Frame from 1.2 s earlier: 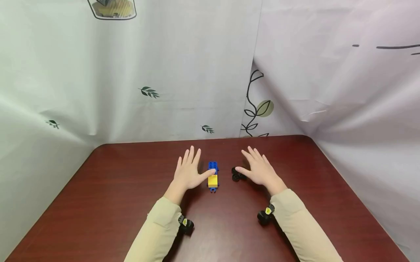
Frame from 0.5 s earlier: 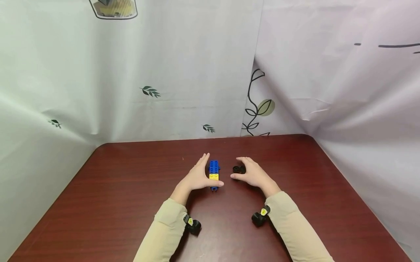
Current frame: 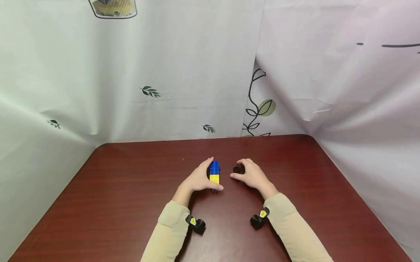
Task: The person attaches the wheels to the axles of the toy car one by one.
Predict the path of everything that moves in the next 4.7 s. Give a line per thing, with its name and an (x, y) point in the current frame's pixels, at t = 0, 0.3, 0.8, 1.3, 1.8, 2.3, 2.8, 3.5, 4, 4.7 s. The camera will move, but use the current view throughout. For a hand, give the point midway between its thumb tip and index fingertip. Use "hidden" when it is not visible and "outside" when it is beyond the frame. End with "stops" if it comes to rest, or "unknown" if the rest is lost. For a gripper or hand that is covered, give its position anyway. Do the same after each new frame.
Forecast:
blue and yellow toy car: (215, 175) (215, 175) (215, 175) (214, 174) (214, 172) (215, 169) (220, 168) (220, 164) (219, 163) (223, 160)
black toy wheel: (236, 170) (236, 170) (236, 170) (237, 169) (237, 164) (235, 161) (234, 161) (229, 162) (227, 165) (232, 163)
left hand: (215, 172) (215, 174) (215, 174) (215, 174) (214, 172) (215, 168) (218, 164) (218, 162) (217, 161) (219, 157)
right hand: (232, 170) (232, 171) (233, 171) (234, 171) (234, 165) (231, 162) (232, 162) (227, 163) (224, 165) (224, 156)

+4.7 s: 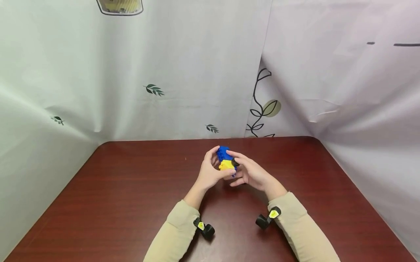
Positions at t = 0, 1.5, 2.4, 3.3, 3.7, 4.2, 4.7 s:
blue and yellow toy car: (226, 160) (226, 161) (227, 171) stops
black toy wheel: (236, 163) (232, 166) (233, 176) stops
black toy wheel: hidden hidden hidden hidden (244, 175) (243, 168) (241, 161)
left hand: (223, 158) (223, 160) (224, 170) stops
right hand: (228, 156) (230, 155) (241, 165) (240, 180) (239, 178) (239, 170) (237, 162)

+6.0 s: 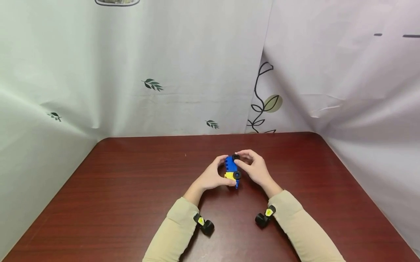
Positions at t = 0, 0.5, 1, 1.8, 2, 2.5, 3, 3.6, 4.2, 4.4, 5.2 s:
right hand: (234, 158) (234, 159) (236, 154) (235, 154) (234, 155) (236, 153) (237, 153) (237, 154) (238, 149) (238, 150) (236, 154)

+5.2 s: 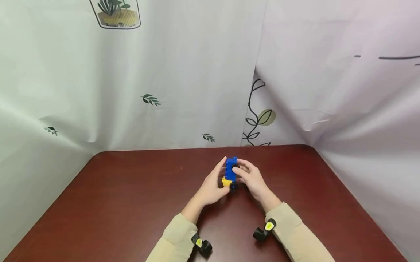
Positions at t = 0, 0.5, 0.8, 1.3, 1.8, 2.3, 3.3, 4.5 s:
blue and yellow toy car: (230, 174) (229, 171) (227, 169) (224, 171) (223, 171) (221, 170) (224, 176) (226, 181)
black toy wheel: (236, 168) (233, 171) (229, 173) (227, 176) (225, 177) (228, 176) hidden hidden
left hand: (226, 173) (220, 167) (219, 168) (217, 168) (216, 168) (214, 169) (217, 174) (222, 180)
right hand: (232, 165) (230, 167) (227, 170) (223, 173) (222, 174) (223, 171) (243, 172) (242, 176)

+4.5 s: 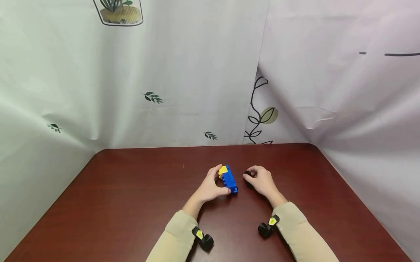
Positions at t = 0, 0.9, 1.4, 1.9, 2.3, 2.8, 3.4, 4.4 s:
blue and yellow toy car: (228, 179) (230, 178) (229, 177) (231, 176) (233, 178) (237, 181) (237, 176) (238, 179)
black toy wheel: (248, 174) (248, 166) (247, 165) (243, 165) (239, 166) (235, 165) (238, 161) (239, 165)
left hand: (223, 178) (224, 177) (223, 175) (225, 175) (229, 175) (234, 178) stops
right hand: (244, 175) (243, 166) (243, 165) (241, 167) (238, 165) (235, 166) (237, 161) (236, 162)

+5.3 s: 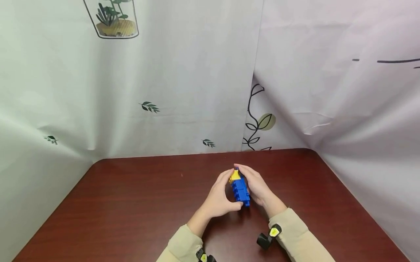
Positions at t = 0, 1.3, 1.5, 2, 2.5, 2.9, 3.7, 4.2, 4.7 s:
blue and yellow toy car: (240, 188) (238, 190) (239, 191) (239, 189) (232, 186) stops
black toy wheel: (240, 172) (240, 173) (241, 174) (240, 174) (231, 172) stops
left hand: (237, 187) (236, 189) (236, 190) (236, 188) (228, 185) stops
right hand: (235, 167) (234, 169) (236, 168) (238, 166) (242, 173) (246, 176) (246, 192) (248, 195) (246, 196)

